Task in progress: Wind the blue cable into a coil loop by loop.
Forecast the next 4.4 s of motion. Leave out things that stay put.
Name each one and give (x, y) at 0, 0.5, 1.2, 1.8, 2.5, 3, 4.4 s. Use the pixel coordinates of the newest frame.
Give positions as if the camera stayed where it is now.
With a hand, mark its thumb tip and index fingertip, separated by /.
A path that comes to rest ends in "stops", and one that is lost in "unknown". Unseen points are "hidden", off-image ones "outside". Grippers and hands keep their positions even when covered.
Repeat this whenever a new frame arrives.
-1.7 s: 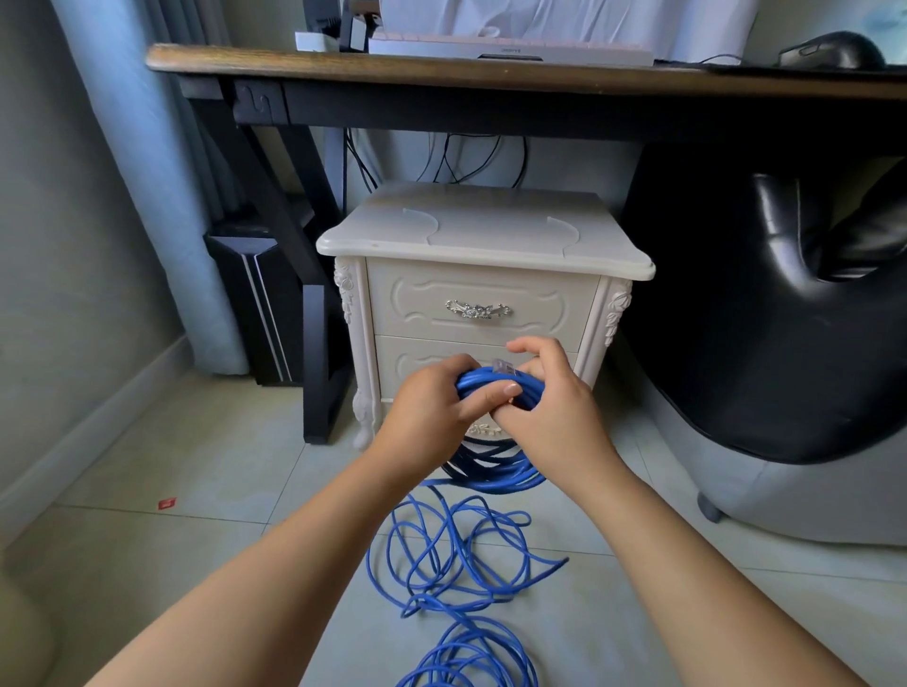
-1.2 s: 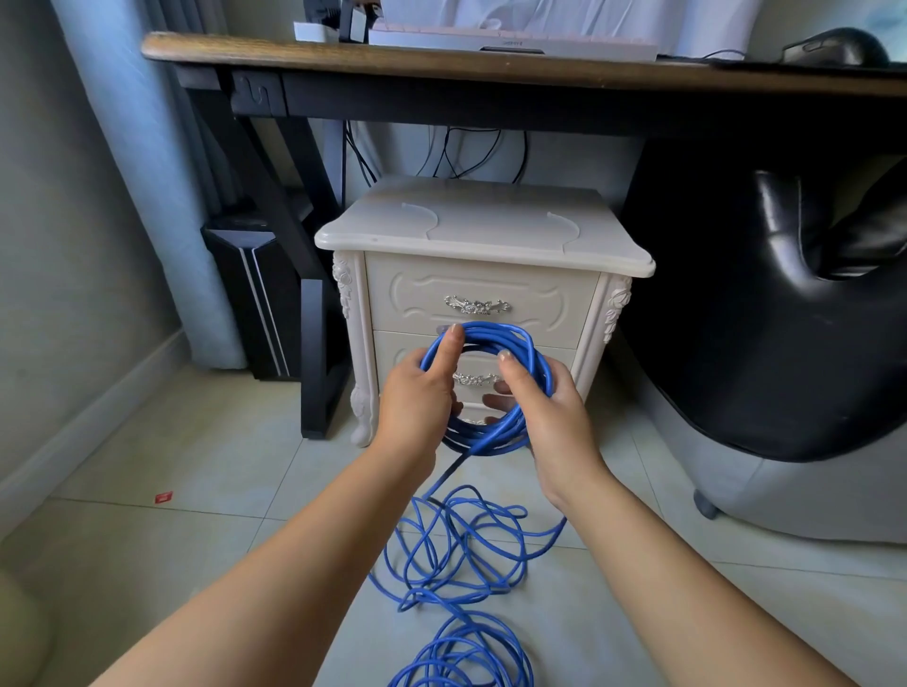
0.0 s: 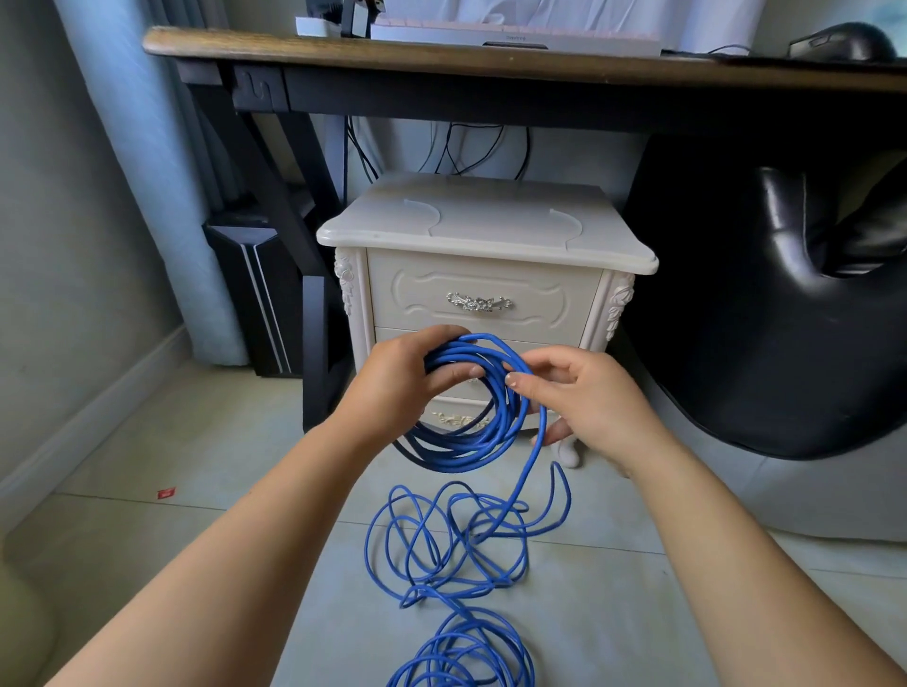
blue cable: (462, 450) (465, 453) (485, 434) (490, 468) (480, 431) (498, 475) (492, 430)
left hand: (479, 366)/(470, 334) (467, 340)/(477, 318) (459, 328)/(466, 317) (482, 409)/(513, 340) (456, 364)/(460, 361) (483, 410)/(504, 328) (483, 378)/(480, 378)
right hand: (507, 378)/(504, 369) (515, 352)/(496, 343) (489, 389)/(497, 385) (509, 400)/(497, 384) (486, 382)/(499, 373) (513, 419)/(511, 414) (516, 381)/(520, 370)

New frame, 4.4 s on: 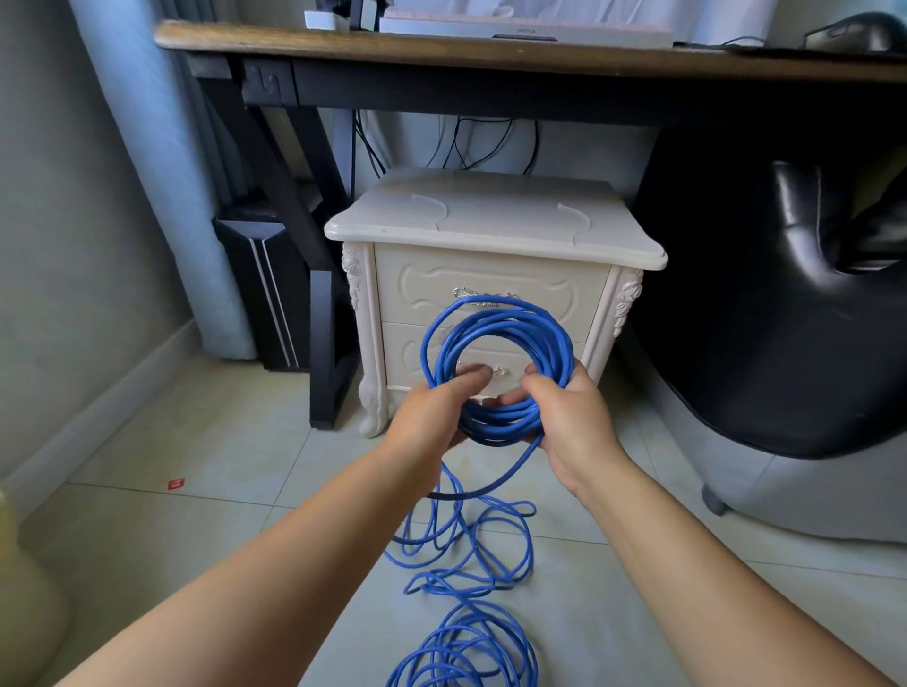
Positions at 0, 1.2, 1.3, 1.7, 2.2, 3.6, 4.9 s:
blue cable: (497, 424) (493, 443) (488, 455) (488, 470) (491, 445) (496, 433) (486, 430)
left hand: (489, 372)/(486, 372) (464, 380)/(467, 353) (475, 390)/(486, 343) (483, 376)/(478, 369) (461, 364)/(464, 365) (464, 364)/(467, 368) (459, 363)/(460, 359)
right hand: (522, 375)/(526, 364) (512, 380)/(515, 375) (504, 390)/(503, 383) (497, 390)/(512, 356) (498, 383)/(512, 372) (511, 358)/(510, 370) (487, 381)/(501, 356)

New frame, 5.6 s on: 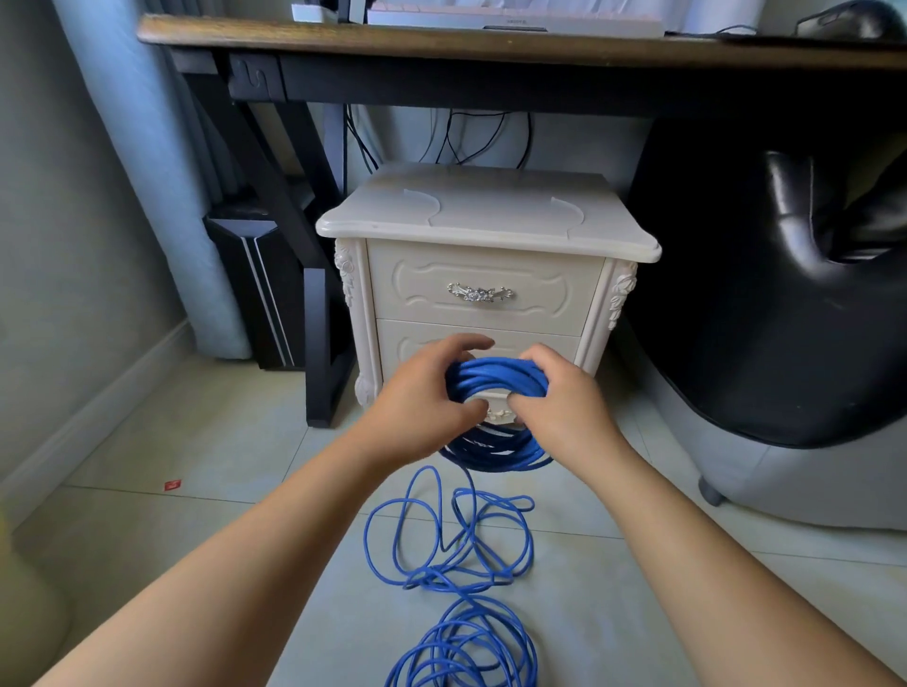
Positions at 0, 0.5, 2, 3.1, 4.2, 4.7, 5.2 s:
blue cable: (496, 453) (487, 459) (484, 462) (511, 435) (470, 421) (497, 449) (483, 462)
left hand: (479, 400)/(491, 339) (470, 365)/(469, 373) (468, 360)/(460, 369) (507, 372)/(493, 340) (444, 354)/(443, 334) (485, 378)/(476, 340) (473, 370)/(472, 368)
right hand: (516, 399)/(512, 383) (494, 391)/(503, 359) (485, 380)/(493, 367) (531, 375)/(538, 354) (479, 383)/(491, 364) (516, 382)/(520, 363) (489, 398)/(494, 366)

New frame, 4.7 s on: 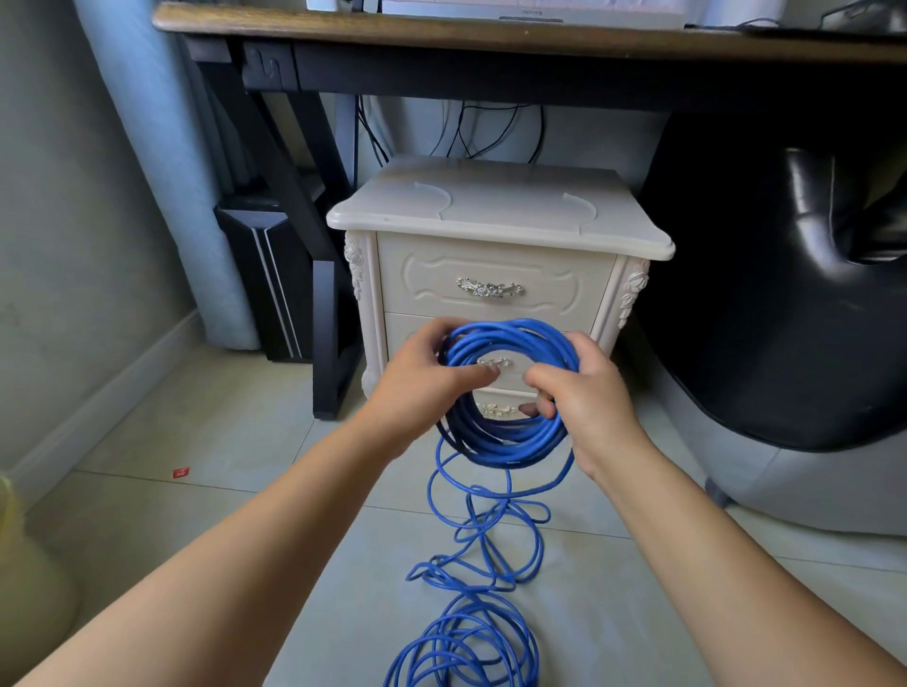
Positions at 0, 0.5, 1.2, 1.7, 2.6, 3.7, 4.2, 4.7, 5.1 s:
blue cable: (505, 445) (490, 457) (487, 424) (512, 431) (488, 432) (498, 460) (489, 437) (515, 428) (499, 488)
left hand: (494, 373)/(486, 335) (482, 365)/(481, 362) (458, 348)/(455, 341) (501, 368)/(489, 364) (463, 344)/(461, 352) (491, 395)/(505, 365) (478, 347)/(470, 348) (505, 364)/(497, 362) (487, 411)/(516, 347)
right hand: (526, 378)/(530, 359) (498, 393)/(504, 361) (504, 377)/(510, 365) (533, 372)/(536, 361) (499, 383)/(512, 360) (514, 403)/(504, 383) (501, 368)/(520, 328) (541, 369)/(544, 353) (510, 419)/(502, 404)

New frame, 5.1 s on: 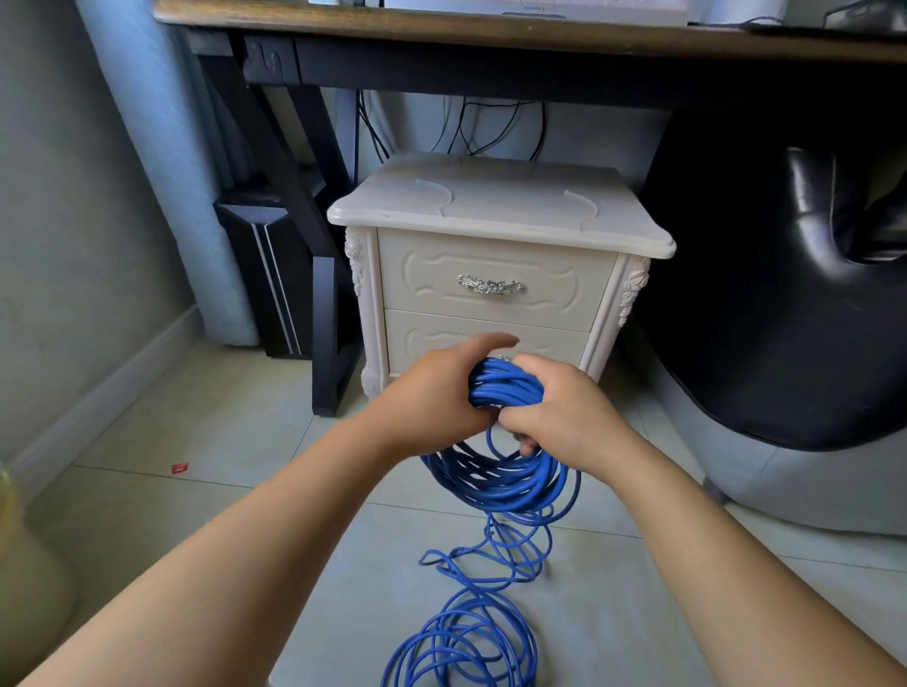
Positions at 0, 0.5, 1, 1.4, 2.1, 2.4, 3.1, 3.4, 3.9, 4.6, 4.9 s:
blue cable: (499, 484) (482, 438) (513, 425) (516, 462) (487, 412) (488, 415) (519, 409) (517, 443) (504, 459) (494, 405) (515, 413)
left hand: (487, 407)/(517, 344) (467, 343)/(461, 341) (494, 358)/(489, 364) (522, 369)/(516, 328) (457, 291)/(458, 328) (456, 297)/(449, 327) (481, 306)/(489, 338) (518, 354)/(507, 321) (526, 371)/(493, 368) (467, 293)/(462, 330) (492, 320)/(488, 338)
right hand: (511, 416)/(502, 400) (497, 388)/(500, 376) (537, 382)/(543, 369) (544, 400)/(543, 388) (574, 312)/(506, 368) (540, 312)/(512, 332) (533, 356)/(544, 356) (542, 380)/(535, 360) (516, 383)/(523, 331) (503, 362)/(512, 354) (549, 368)/(549, 346)

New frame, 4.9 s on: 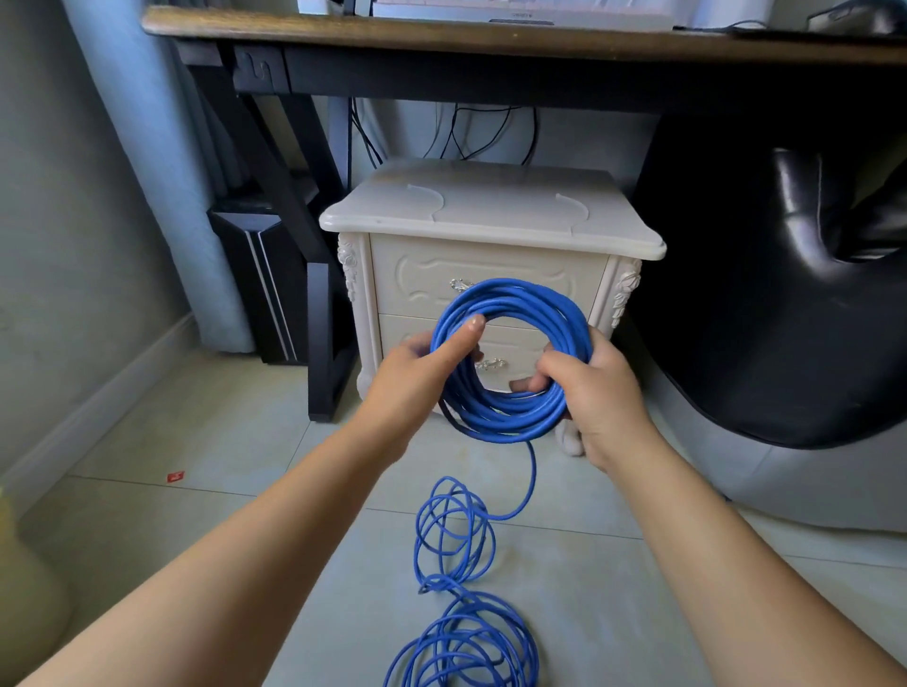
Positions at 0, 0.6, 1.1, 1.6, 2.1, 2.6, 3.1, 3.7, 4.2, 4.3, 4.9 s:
blue cable: (506, 416) (494, 458) (480, 405) (511, 432) (496, 464) (485, 428) (475, 404) (517, 428) (488, 488) (486, 481) (484, 438)
left hand: (481, 324)/(479, 342) (503, 364)/(482, 356) (447, 298)/(446, 319) (508, 354)/(487, 321) (525, 388)/(489, 373) (462, 302)/(454, 329) (443, 286)/(439, 312) (482, 326)/(491, 347) (518, 386)/(492, 386) (512, 369)/(483, 382) (481, 315)/(452, 351)
right hand: (540, 371)/(539, 349) (497, 385)/(502, 365) (476, 386)/(486, 367) (534, 389)/(538, 373) (503, 402)/(512, 378) (551, 342)/(534, 356) (497, 345)/(502, 322) (536, 367)/(542, 345) (498, 409)/(502, 386) (488, 397)/(499, 367) (495, 369)/(489, 363)

